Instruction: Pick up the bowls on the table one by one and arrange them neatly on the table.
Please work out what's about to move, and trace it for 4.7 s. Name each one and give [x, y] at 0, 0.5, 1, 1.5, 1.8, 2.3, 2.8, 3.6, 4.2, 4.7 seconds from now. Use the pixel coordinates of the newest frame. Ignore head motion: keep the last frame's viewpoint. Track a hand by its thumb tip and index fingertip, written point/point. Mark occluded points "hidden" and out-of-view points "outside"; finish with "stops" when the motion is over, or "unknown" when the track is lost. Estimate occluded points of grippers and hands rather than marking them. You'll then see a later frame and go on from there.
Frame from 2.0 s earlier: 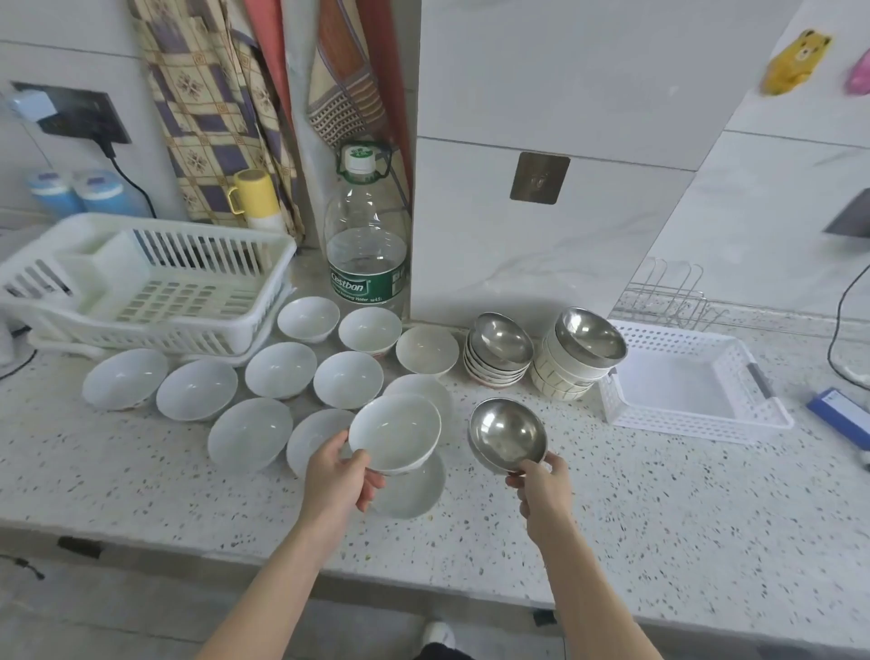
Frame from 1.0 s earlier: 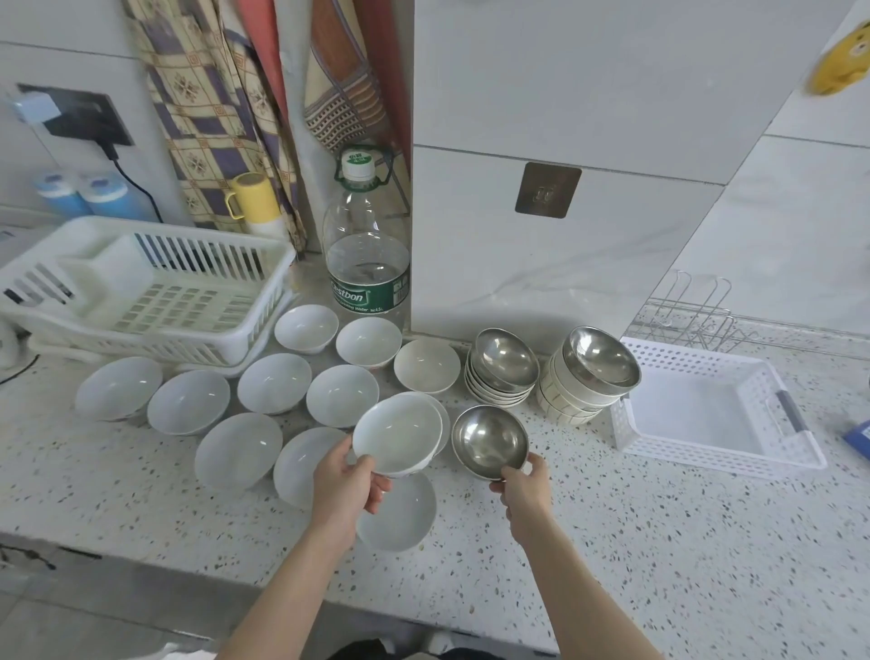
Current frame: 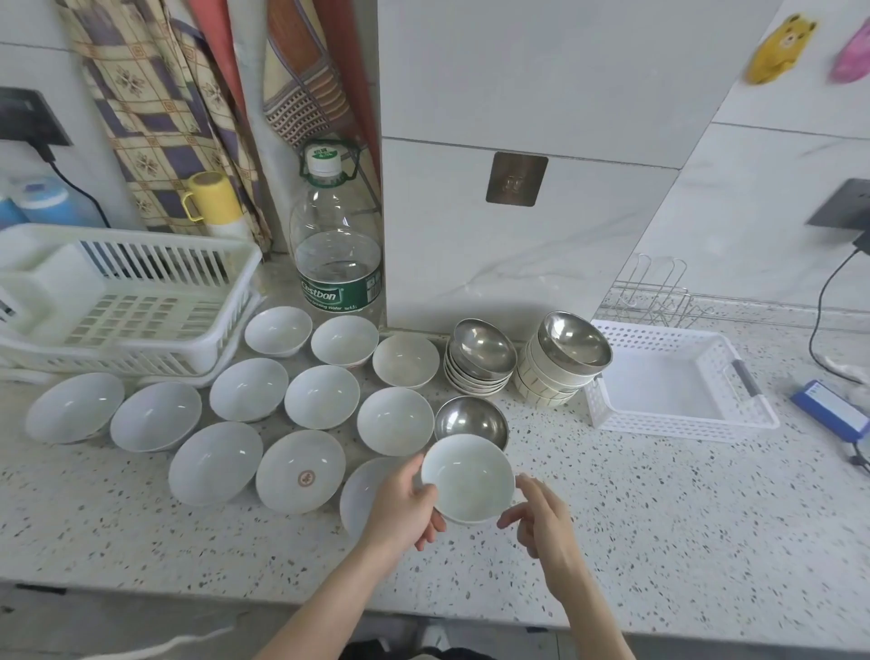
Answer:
white ceramic bowl: [468, 478] [494, 506] [477, 508] stops
stainless steel bowl: [483, 348] [483, 348] [483, 348] [483, 348] [483, 348] [483, 348] [485, 347] [400, 349] [386, 362] [377, 374]
left hand: [425, 489]/[435, 445] [492, 523]/[456, 462] [473, 554]/[438, 470] [469, 555]/[438, 480] [466, 540]/[436, 478] [462, 366]/[435, 364] [468, 351]/[461, 338] [383, 379]/[390, 366] [369, 396]/[374, 380] [357, 407]/[359, 390]
right hand: [518, 479]/[503, 480] [526, 526]/[520, 508] [508, 523]/[503, 504] [508, 526]/[502, 504] [509, 505]/[521, 486] [530, 444]/[533, 425] [530, 423]/[530, 408] [494, 376]/[495, 387] [504, 377]/[500, 379] [501, 357]/[507, 342]

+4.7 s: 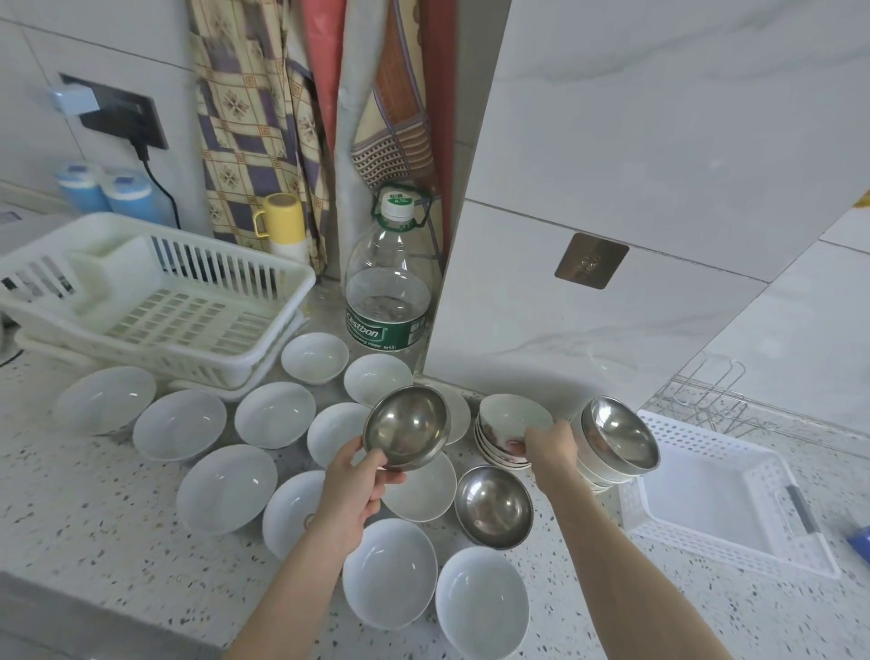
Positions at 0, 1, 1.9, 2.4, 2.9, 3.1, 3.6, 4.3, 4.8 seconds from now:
stainless steel bowl: [406, 427] [445, 504] [592, 532] [575, 529] [571, 528] stops
white ceramic bowl: [515, 422] [597, 589] [689, 578] [662, 579] [647, 593] [639, 602] [592, 629] [567, 630] [564, 634]
left hand: [380, 459]/[384, 440] [414, 531]/[422, 510] [571, 541]/[564, 520] [556, 547]/[545, 509] [566, 563]/[535, 510] [573, 569]/[539, 512] [508, 553]/[512, 546] [495, 550]/[497, 543] [503, 517]/[505, 512]
right hand: [536, 433]/[544, 417] [600, 650]/[622, 615] [725, 630]/[725, 588] [704, 629]/[701, 582] [687, 643]/[685, 596] [680, 652]/[679, 604] outside/[634, 623] outside/[606, 619] [651, 596]/[640, 570]

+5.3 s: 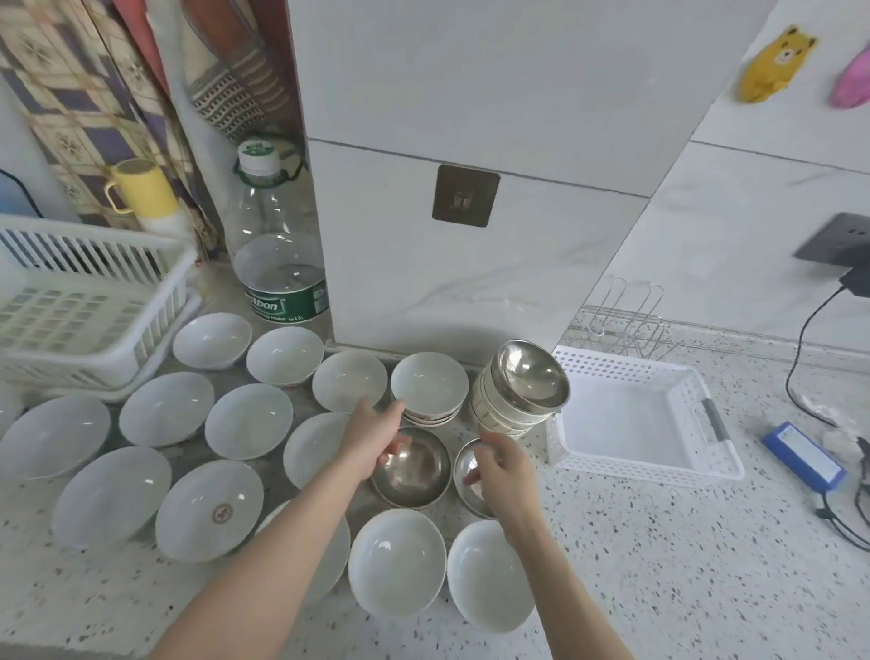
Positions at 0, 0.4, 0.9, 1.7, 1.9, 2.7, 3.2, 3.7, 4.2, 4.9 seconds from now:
white bowl with red pattern: [428, 384] [427, 381] [426, 381] [328, 380] [322, 382] [339, 390] [449, 432] [468, 465] [467, 486] [563, 547]
small white ceramic bowl: hidden hidden hidden [426, 385] [428, 386] [436, 416] [585, 496] [577, 503] [569, 496] [568, 493]
left hand: [401, 402]/[378, 401] [403, 396]/[398, 372] [396, 394]/[411, 363] [306, 414]/[317, 385] [302, 417]/[313, 389] [322, 430]/[326, 400] [434, 470]/[438, 437] [452, 506]/[452, 465] [449, 532]/[441, 483] [527, 578]/[524, 512]
right hand: [481, 450]/[477, 431] [473, 450]/[467, 443] [489, 457]/[482, 451] [445, 414]/[442, 418] [444, 414]/[449, 414] [470, 450]/[460, 416] [621, 540]/[611, 504] [614, 537]/[603, 503] [604, 527]/[597, 497] [635, 542]/[608, 557]

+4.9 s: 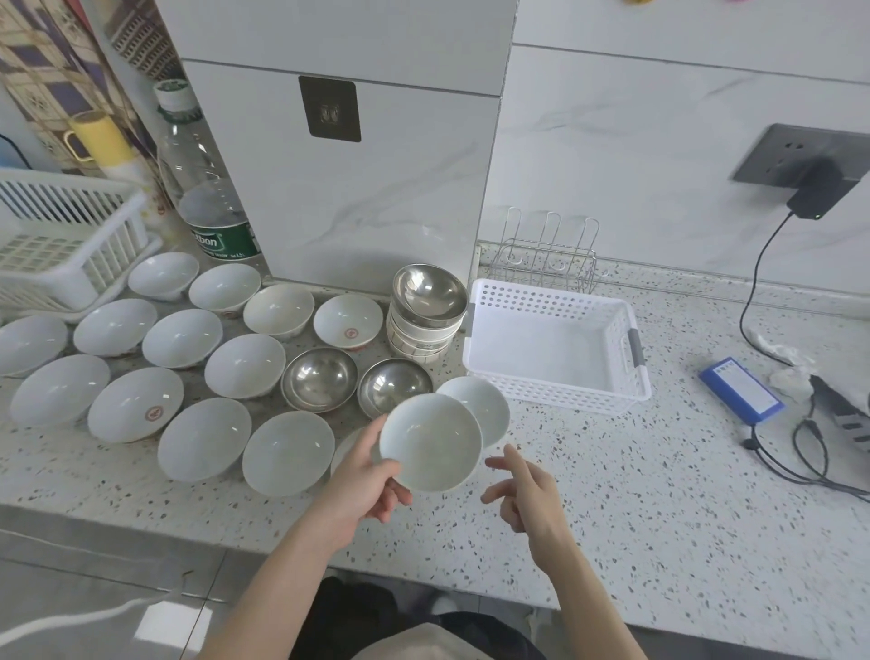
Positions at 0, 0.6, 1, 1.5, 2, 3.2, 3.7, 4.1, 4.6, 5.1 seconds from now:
white bowl with red pattern: [431, 442] [464, 488] [465, 495] stops
stainless steel bowl: [428, 294] [428, 294] [428, 294] [428, 294] [428, 294] [418, 275] [306, 289] [279, 301] [312, 308] [411, 350]
cream bowl: hidden hidden hidden hidden hidden [432, 314] [423, 301] [415, 298] [462, 302] [575, 386]
left hand: [394, 467]/[399, 411] [462, 515]/[426, 441] [472, 547]/[450, 454] [467, 550]/[431, 445] [461, 520]/[412, 440] [388, 290]/[396, 287] [286, 309]/[291, 311] [261, 319]/[264, 324] [291, 325]/[292, 328] [394, 364]/[388, 375]
right hand: [506, 444]/[485, 459] [502, 514]/[486, 513] [501, 520]/[493, 524] [499, 521]/[487, 523] [498, 483]/[494, 494] [482, 408]/[472, 413] [446, 321]/[461, 332] [447, 331]/[447, 318] [485, 353]/[484, 341] [591, 438]/[591, 416]

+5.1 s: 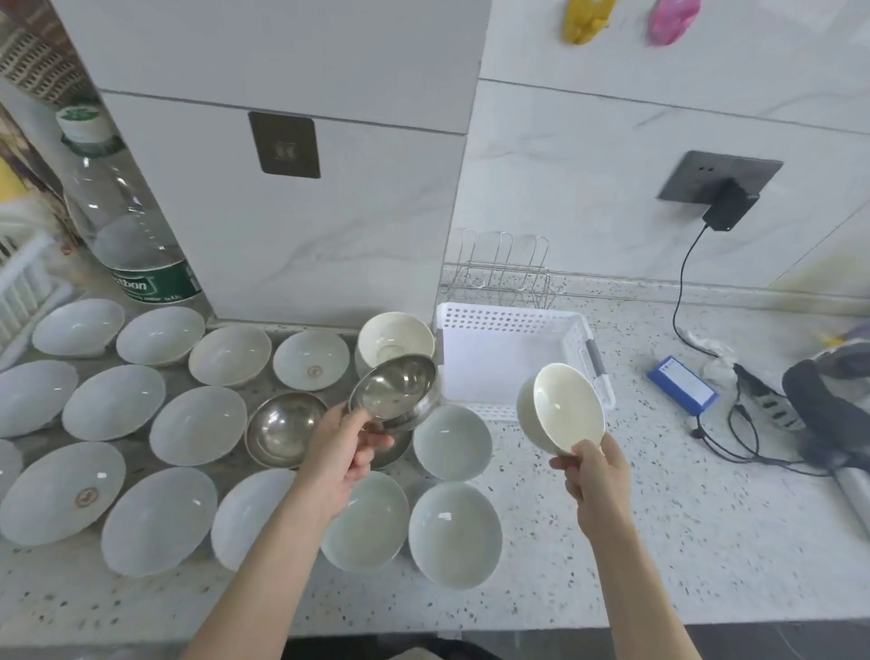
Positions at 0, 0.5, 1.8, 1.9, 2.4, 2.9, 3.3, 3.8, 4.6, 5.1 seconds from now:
stainless steel bowl: [396, 392] [464, 426] [459, 458] [463, 462] [486, 471] [560, 528] [562, 541] [551, 536] [539, 539] [539, 539]
cream bowl: [561, 410] [587, 451] [536, 444] stops
left hand: [380, 409]/[375, 421] [450, 446]/[445, 451] [449, 483]/[443, 472] [452, 489]/[444, 472] [469, 495]/[456, 463] [542, 529]/[523, 486] [561, 555]/[522, 493] [556, 590]/[518, 493] [441, 423]/[438, 422] [378, 362]/[367, 342]
right hand: [579, 456]/[574, 433] [609, 490]/[600, 461] [559, 473]/[559, 440] [559, 473]/[560, 439] [567, 457]/[569, 458] [591, 512]/[589, 533] [596, 535]/[588, 535] [584, 532]/[572, 530] [577, 438]/[569, 442] [504, 409]/[494, 416]

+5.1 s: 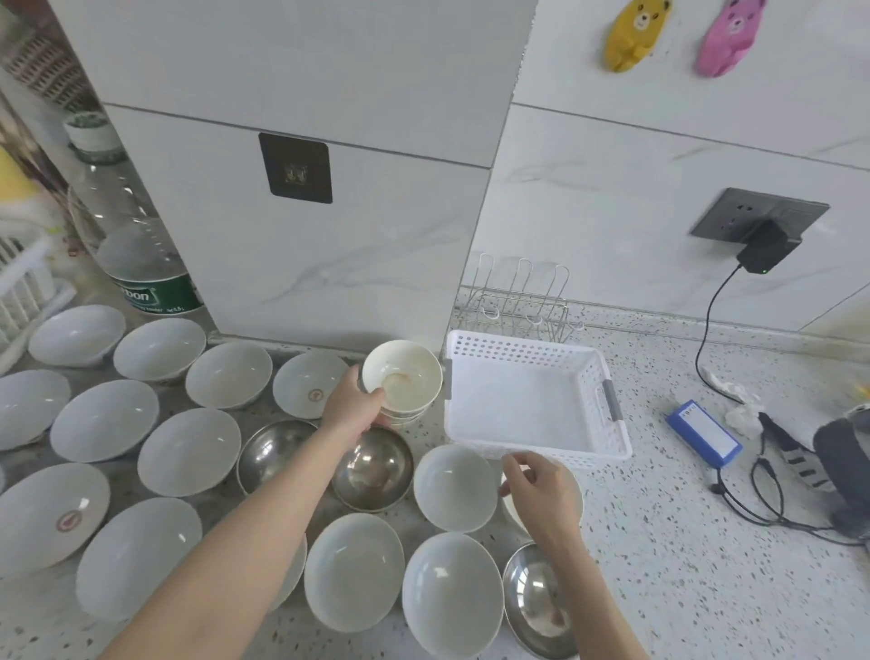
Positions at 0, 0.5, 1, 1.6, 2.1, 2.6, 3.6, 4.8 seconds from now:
white bowl with green print: [402, 376] [404, 378] [366, 352] [281, 378] [266, 386] [374, 402] [550, 491] [608, 512]
pale yellow bowl: hidden hidden [403, 395] [397, 383] [409, 366] [544, 389] [637, 517] [642, 508]
left hand: [378, 391]/[369, 367] [369, 387]/[375, 365] [341, 380]/[351, 358] [265, 409]/[269, 393] [252, 419]/[257, 404] [360, 437]/[359, 423] [533, 526]/[531, 507] [583, 546]/[581, 492]
right hand: [508, 456]/[497, 463] [483, 463]/[474, 472] [440, 422]/[434, 420] [420, 412]/[429, 401] [441, 401]/[435, 376] [567, 435]/[556, 408] [668, 548]/[651, 503] [694, 515]/[670, 508]

